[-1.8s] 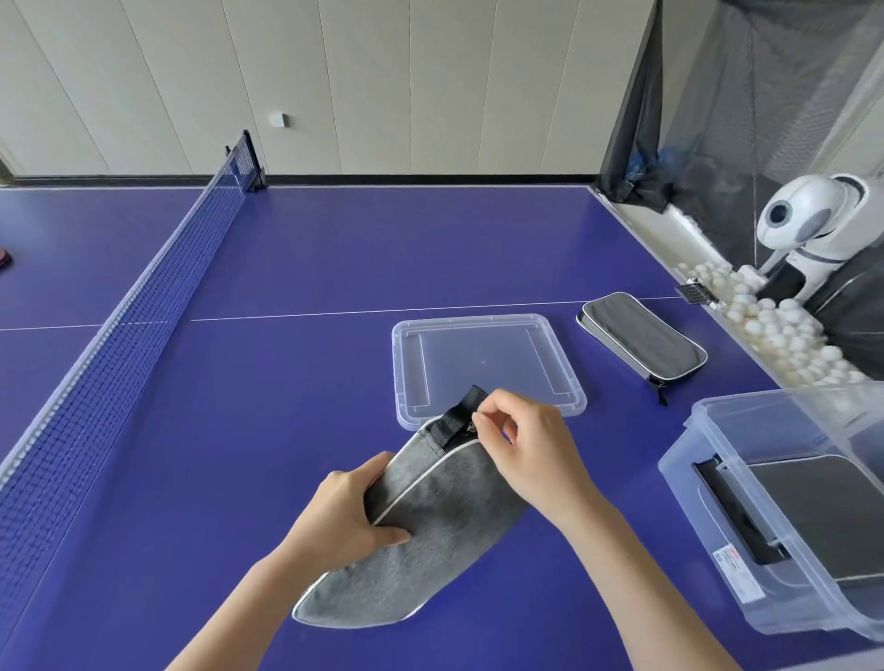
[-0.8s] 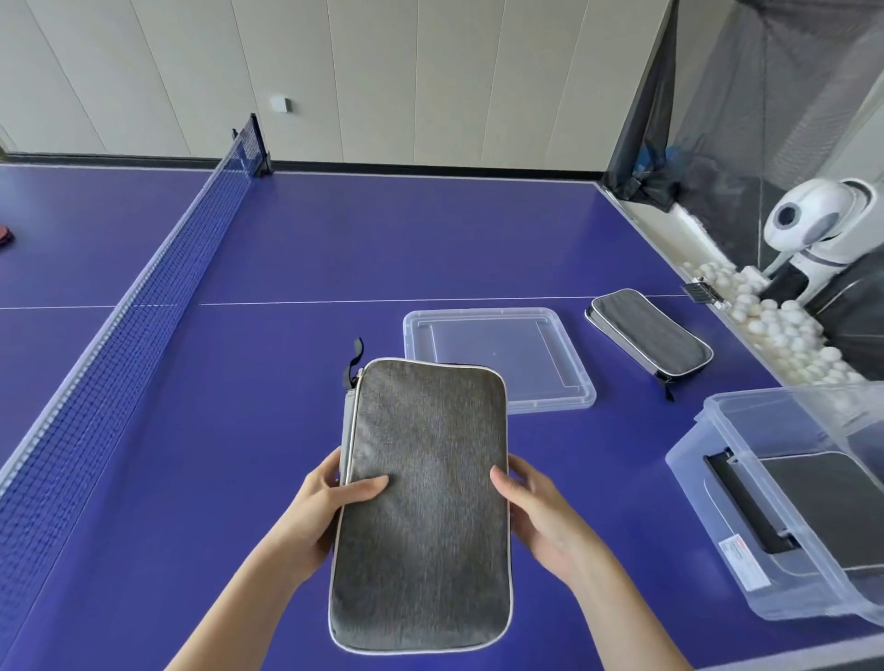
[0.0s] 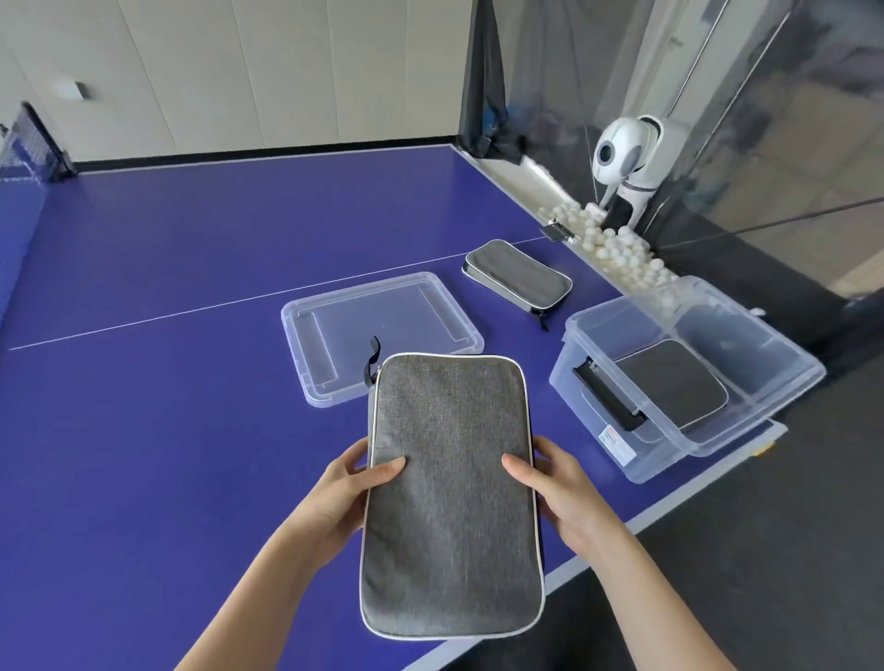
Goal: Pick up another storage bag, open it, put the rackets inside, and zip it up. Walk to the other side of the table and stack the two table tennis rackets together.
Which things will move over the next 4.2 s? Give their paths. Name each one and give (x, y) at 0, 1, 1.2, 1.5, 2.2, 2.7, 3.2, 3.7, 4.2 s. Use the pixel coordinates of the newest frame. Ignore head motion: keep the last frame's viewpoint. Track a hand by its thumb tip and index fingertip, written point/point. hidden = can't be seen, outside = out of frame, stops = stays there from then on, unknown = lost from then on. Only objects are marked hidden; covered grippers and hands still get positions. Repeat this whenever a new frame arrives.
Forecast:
gray zippered racket bag: (452, 494) (842, 405) (782, 331) (754, 288) (760, 305) (703, 354) (692, 363) (693, 363) (699, 370)
left hand: (408, 466)/(404, 440) (761, 374)/(726, 365) (715, 321)/(669, 321) (711, 300)/(676, 302) (684, 333)/(659, 333) (652, 372)/(616, 369) (645, 389)/(600, 387) (643, 386)/(594, 382) (646, 341)/(611, 325)
right hand: (503, 459)/(501, 443) (866, 365)/(805, 363) (839, 332)/(793, 333) (796, 308)/(765, 312) (754, 282)/(733, 280) (707, 353)/(700, 344) (700, 358)/(697, 343) (700, 355)/(693, 335) (663, 333)/(647, 307)

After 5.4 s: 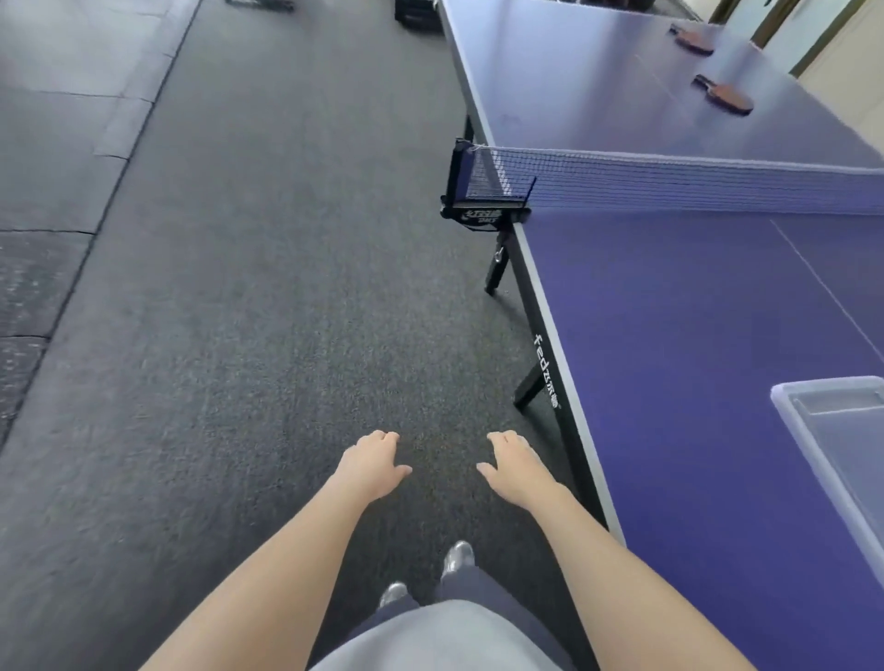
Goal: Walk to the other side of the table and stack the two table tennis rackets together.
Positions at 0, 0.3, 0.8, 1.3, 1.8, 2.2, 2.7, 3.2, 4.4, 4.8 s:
left hand: (411, 462)/(394, 432) (379, 388)/(364, 369) (351, 255)/(340, 246) (289, 156)/(282, 154) (309, 99)/(302, 101) (322, 48)/(317, 51) outside/(319, 2) outside outside outside
right hand: (481, 458)/(492, 431) (435, 381)/(445, 361) (397, 263)/(405, 258) (335, 156)/(347, 153) (356, 104)/(366, 106) (365, 60)/(374, 64) (358, 2)/(367, 6) outside outside outside

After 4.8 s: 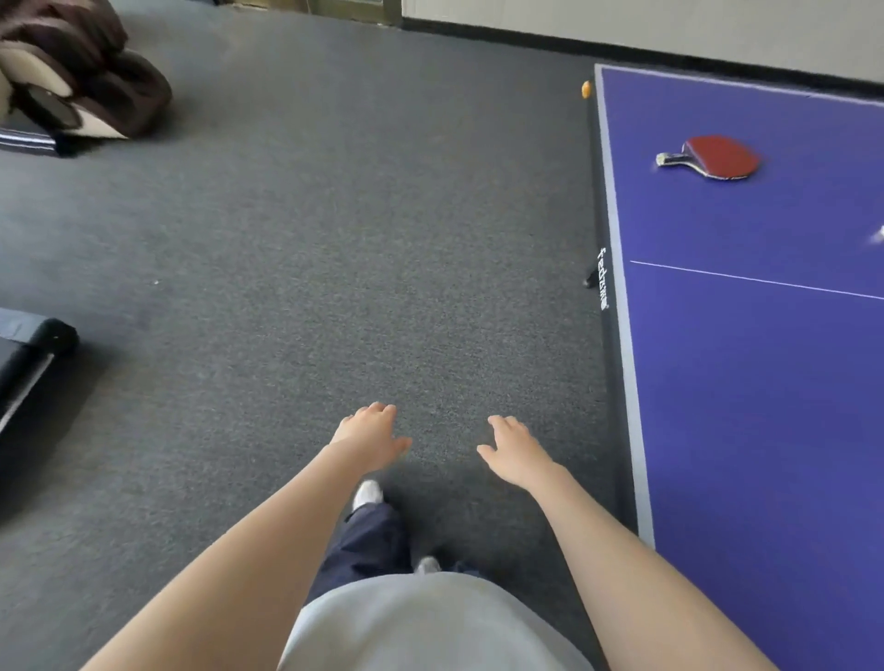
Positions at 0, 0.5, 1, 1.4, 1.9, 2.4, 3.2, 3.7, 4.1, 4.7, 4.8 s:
red table tennis racket: (714, 158) (714, 158) (714, 158) (714, 158) (714, 158) (719, 156) (764, 149) (751, 152) (719, 166) (708, 163) (708, 162)
red table tennis racket: hidden outside outside outside outside outside outside (834, 182) (763, 182) (737, 181) (736, 182)
left hand: (409, 437)/(393, 410) (442, 276)/(436, 261) (563, 210)/(565, 200) (642, 173)/(646, 161) (677, 159)/(671, 145) (690, 166)/(683, 161) (736, 164)/(731, 157) (720, 167)/(714, 160) (698, 193)/(692, 183) (697, 186)/(693, 200) (702, 187)/(697, 199)
right hand: (479, 442)/(490, 415) (493, 308)/(512, 299) (592, 242)/(611, 244) (673, 222)/(690, 230) (767, 206)/(787, 219) (864, 209)/(882, 227) outside (784, 193)/(792, 198) (710, 196)/(724, 192) (689, 189)/(696, 200) (684, 188)/(695, 202)

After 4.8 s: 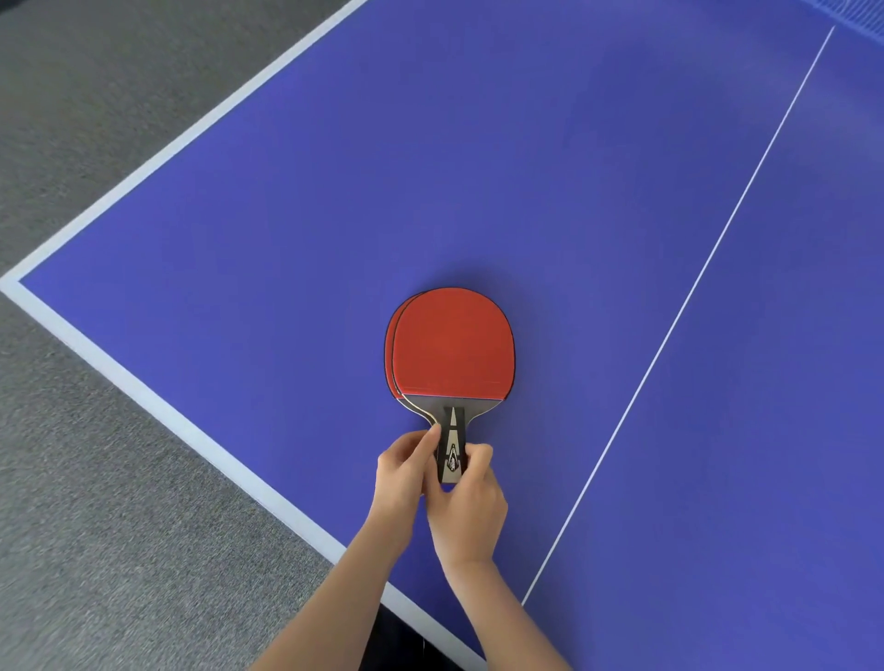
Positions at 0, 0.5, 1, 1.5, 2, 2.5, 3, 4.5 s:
red table tennis racket: (391, 354) (391, 355) (388, 356) (427, 405) (466, 497) outside outside outside
red table tennis racket: (454, 353) (450, 353) (446, 356) (489, 413) (527, 544) outside outside outside
left hand: (439, 429)/(449, 440) (451, 425)/(446, 434) (445, 427)/(434, 421) (467, 489)/(456, 477) (463, 631)/(459, 612) outside outside outside
right hand: (423, 454)/(456, 458) (483, 443)/(491, 427) (481, 363)/(492, 360) (522, 433)/(532, 429) (554, 582)/(552, 577) outside outside outside

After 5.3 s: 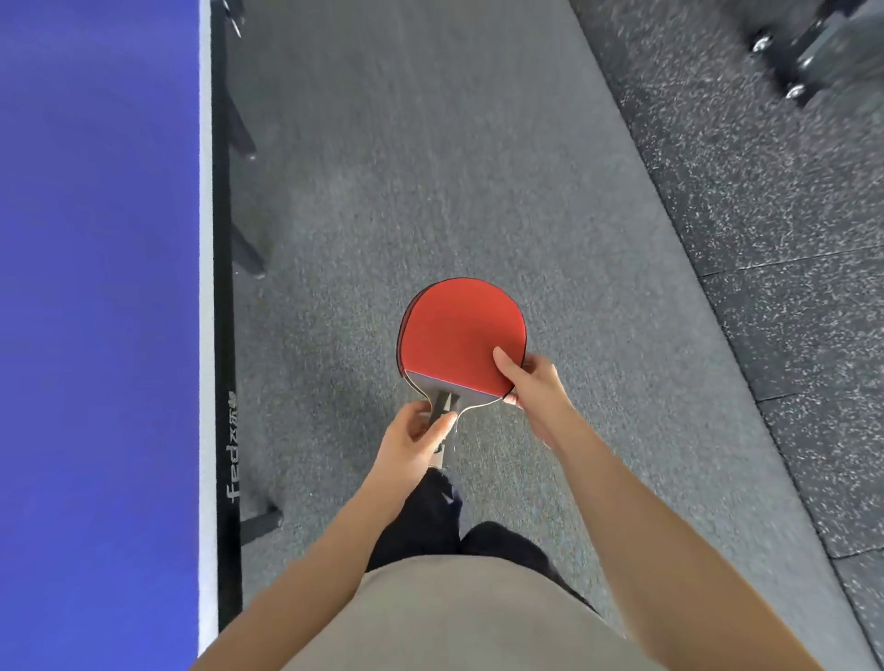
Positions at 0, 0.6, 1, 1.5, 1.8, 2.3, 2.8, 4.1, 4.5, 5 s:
red table tennis racket: (403, 340) (408, 113) (409, 8) outside outside outside outside outside outside outside
red table tennis racket: (463, 343) (453, 135) (450, 37) outside outside outside outside outside outside outside
left hand: (451, 417)/(448, 415) (453, 186)/(446, 189) (454, 76)/(439, 98) outside outside outside outside outside outside outside
right hand: (491, 350)/(503, 356) (478, 143)/(486, 163) (472, 43)/(480, 67) outside outside outside outside outside outside outside

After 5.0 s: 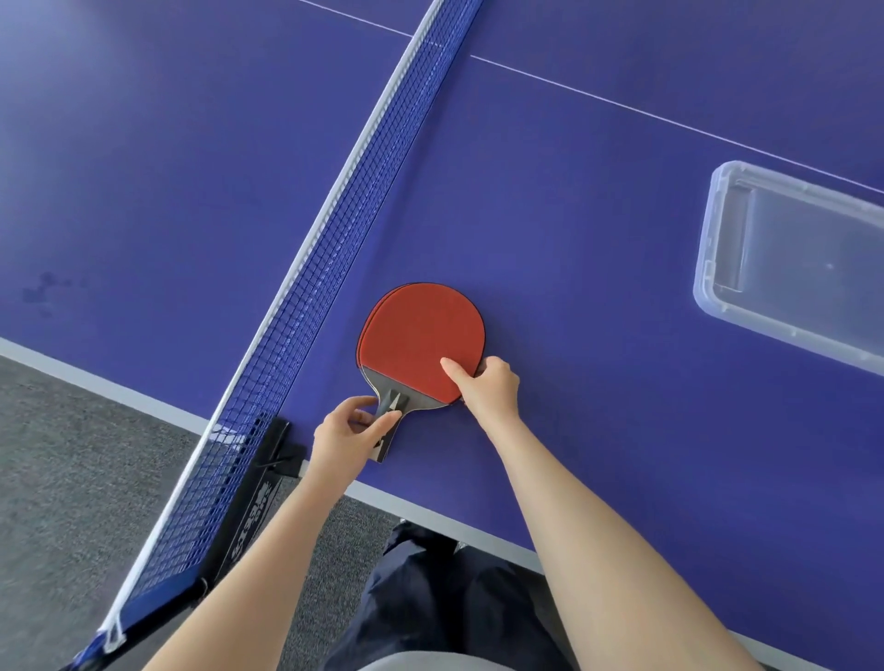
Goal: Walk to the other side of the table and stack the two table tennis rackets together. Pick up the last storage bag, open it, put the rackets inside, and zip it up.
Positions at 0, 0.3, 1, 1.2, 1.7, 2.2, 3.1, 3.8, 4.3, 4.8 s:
left hand: (394, 410)/(381, 405) (396, 413)/(383, 414) (438, 411)/(419, 360) (520, 432)/(515, 373) (698, 551)/(684, 487) outside outside outside outside outside
right hand: (445, 356)/(466, 374) (446, 357)/(469, 370) (528, 436)/(548, 409) (584, 465)/(609, 436) (767, 612)/(799, 582) outside outside outside outside outside

